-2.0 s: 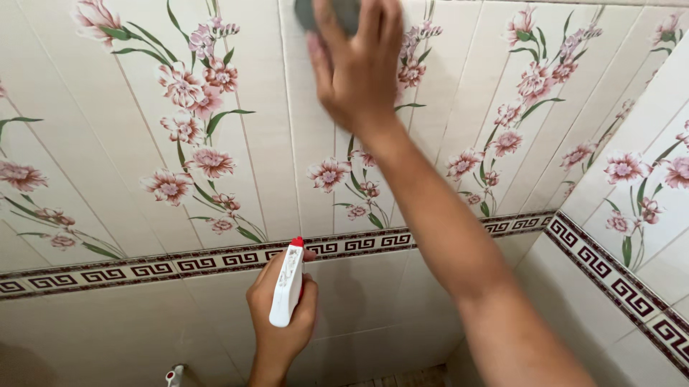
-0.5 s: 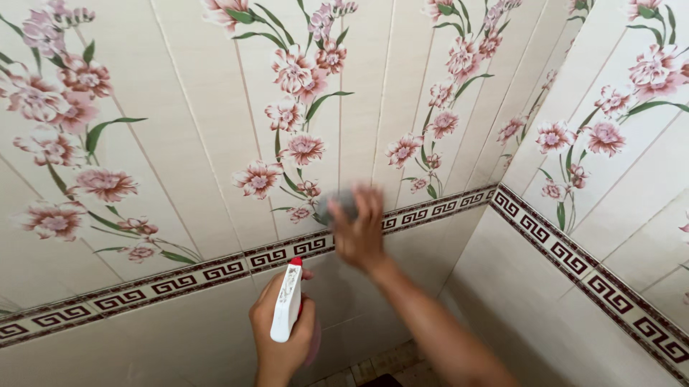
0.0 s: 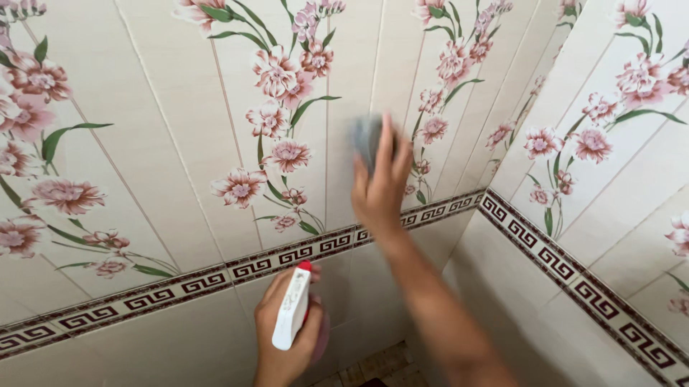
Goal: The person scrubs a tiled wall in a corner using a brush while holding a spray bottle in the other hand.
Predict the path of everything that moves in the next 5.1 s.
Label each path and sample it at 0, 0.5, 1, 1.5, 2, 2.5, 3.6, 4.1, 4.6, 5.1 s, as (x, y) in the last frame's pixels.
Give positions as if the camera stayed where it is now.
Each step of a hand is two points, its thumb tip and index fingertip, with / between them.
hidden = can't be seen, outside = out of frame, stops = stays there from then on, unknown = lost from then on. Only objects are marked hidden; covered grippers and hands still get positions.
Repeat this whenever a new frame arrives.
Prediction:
gray scrub brush: (371, 142) (329, 286) (307, 289) (336, 274) (340, 283) (268, 281) (347, 14) (323, 216) (251, 32) hidden
pink spray bottle with white trigger head: (297, 314) (336, 340) (322, 333) (367, 310) (369, 344) (378, 265) (391, 314) (384, 305) (348, 283) (333, 307)
left hand: (311, 303)/(313, 273) (349, 334)/(353, 311) (343, 312)/(333, 293) (377, 359)/(348, 271) (344, 292)/(308, 252) (261, 298)/(249, 249) (355, 58)/(342, 23) (346, 224)/(357, 199) (272, 74)/(247, 39) (258, 210)/(257, 190)
right hand: (358, 154)/(387, 118) (360, 275)/(338, 277) (345, 327)/(343, 296) (359, 332)/(368, 271) (365, 327)/(367, 282) (387, 217)/(377, 211) (395, 279)/(388, 263) (391, 275)/(384, 261) (355, 255)/(350, 238) (337, 272)/(333, 260)

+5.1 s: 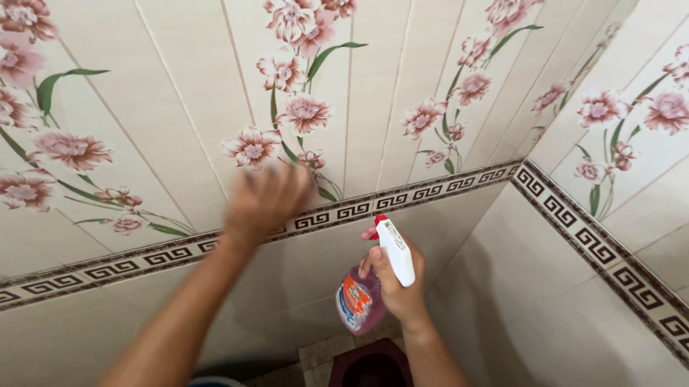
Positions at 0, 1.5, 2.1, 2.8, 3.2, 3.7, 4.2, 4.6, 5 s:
gray scrub brush: hidden (343, 255) (337, 265) (339, 269) (330, 246) (344, 278) (295, 234) (320, 318) (319, 372)
pink spray bottle with white trigger head: (370, 282) (410, 304) (409, 308) (403, 311) (399, 317) (408, 319) (385, 322) (354, 328) (339, 343)
left hand: (294, 178)/(295, 156) (369, 256)/(379, 240) (356, 271)/(370, 255) (351, 276)/(366, 264) (349, 248)/(356, 235) (358, 287)/(369, 271) (316, 239)/(309, 240) (324, 323)/(316, 304) (299, 349)/(309, 353)
right hand: (376, 247)/(370, 234) (420, 270)/(418, 257) (419, 274)/(419, 262) (407, 280)/(406, 269) (400, 286)/(399, 276) (411, 287)/(411, 276) (383, 292)/(382, 282) (345, 296)/(342, 288) (323, 307)/(323, 305)

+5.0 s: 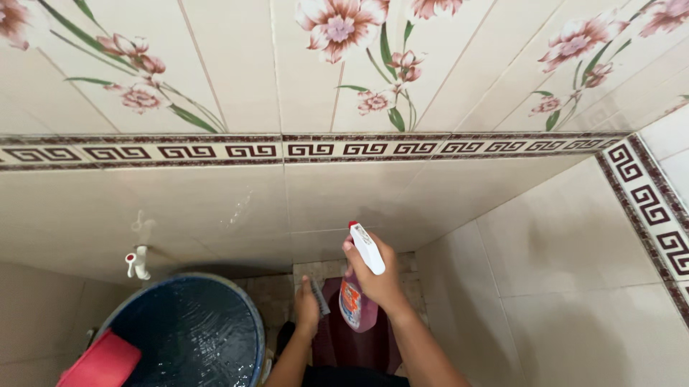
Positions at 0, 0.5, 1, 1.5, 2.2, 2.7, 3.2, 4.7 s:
gray scrub brush: (320, 298) (313, 298) (310, 207) (318, 226) (317, 242) (362, 206) (363, 227) (405, 194)
pink spray bottle with white trigger head: (357, 286) (358, 297) (372, 291) (384, 302) (393, 309) (394, 305) (421, 306) (439, 304)
left hand: (304, 273)/(312, 278) (296, 284)/(313, 288) (289, 210)/(299, 212) (297, 224)/(302, 237) (297, 242)/(304, 252) (338, 206)/(346, 207) (342, 228)/(357, 221) (410, 212)/(430, 196)
right hand: (346, 246)/(345, 242) (339, 258)/(339, 254) (358, 253)/(358, 247) (373, 262)/(373, 257) (386, 276)/(387, 269) (394, 272)/(394, 265) (421, 274)/(422, 268) (440, 271)/(440, 264)

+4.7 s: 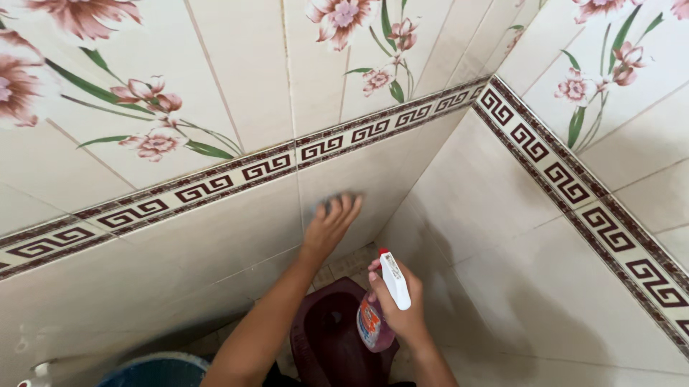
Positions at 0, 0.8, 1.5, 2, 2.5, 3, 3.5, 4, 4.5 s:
gray scrub brush: (328, 204) (202, 166) (261, 331) (117, 265) (220, 267) (16, 186) (200, 295) (111, 188) (173, 208)
pink spray bottle with white trigger head: (380, 310) (345, 333) (268, 343) (280, 349) (296, 346) (294, 351) (292, 357) (292, 383) outside
left hand: (339, 220)/(352, 199) (229, 167)/(205, 155) (271, 328)/(251, 314) (150, 255)/(80, 252) (231, 273)/(241, 255) (66, 182)/outside (218, 294)/(221, 283) (133, 183)/(97, 166) (189, 223)/(187, 204)
right hand: (373, 275)/(371, 268) (331, 296)/(330, 283) (237, 295)/(234, 287) (249, 307)/(246, 295) (273, 305)/(271, 292) (269, 315)/(265, 301) (273, 323)/(270, 307) (270, 354)/(267, 338) (301, 375)/(297, 358)

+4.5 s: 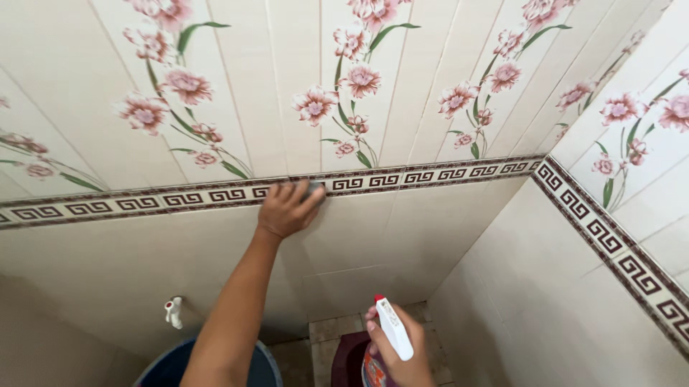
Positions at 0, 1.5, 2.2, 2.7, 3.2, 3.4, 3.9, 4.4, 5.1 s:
gray scrub brush: (311, 190) (245, 14) (328, 54) hidden hidden hidden (216, 41) outside outside
pink spray bottle with white trigger head: (383, 346) (371, 284) (390, 293) (392, 282) (372, 144) (356, 187) (360, 245) (382, 263) (393, 264)
left hand: (316, 203)/(321, 189) (279, 30)/outside (333, 73)/(343, 33) (350, 142)/(367, 120) (326, 221)/(341, 206) (307, 219)/(321, 205) (243, 46)/(217, 1) (367, 152)/(384, 133) outside
right hand: (371, 325)/(370, 313) (367, 233)/(365, 220) (396, 249)/(395, 235) (401, 238)/(401, 224) (377, 44)/(371, 37) (338, 100)/(332, 91) (352, 185)/(348, 168) (390, 215)/(389, 200) (400, 224)/(398, 211)

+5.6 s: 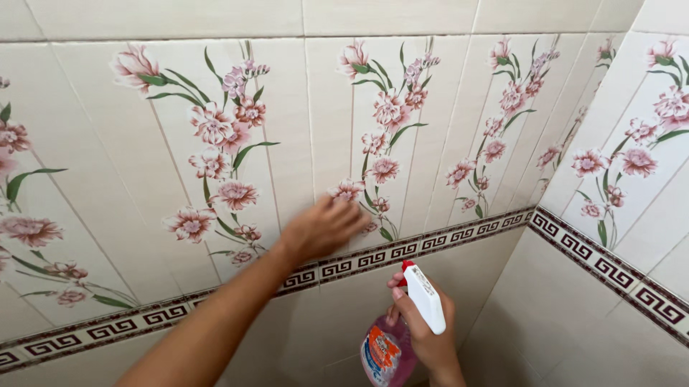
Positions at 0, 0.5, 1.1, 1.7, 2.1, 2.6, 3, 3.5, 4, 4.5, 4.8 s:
gray scrub brush: (337, 66) (327, 59) (334, 286) (316, 298) (308, 345) (320, 371) (363, 372) outside outside outside outside
pink spray bottle with white trigger head: (395, 331) (394, 336) (404, 346) (393, 350) (373, 369) outside outside outside outside outside outside
left hand: (349, 225)/(365, 208) (331, 80)/(335, 45) (341, 297)/(356, 281) (317, 306)/(324, 294) (306, 339)/(300, 321) (294, 357)/(322, 348) outside/(344, 381) outside outside outside outside
right hand: (398, 292)/(395, 279) (395, 298)/(392, 285) (406, 307)/(403, 294) (390, 313)/(389, 299) (366, 332)/(362, 319) (342, 381)/(333, 359) outside/(369, 381) outside outside outside outside

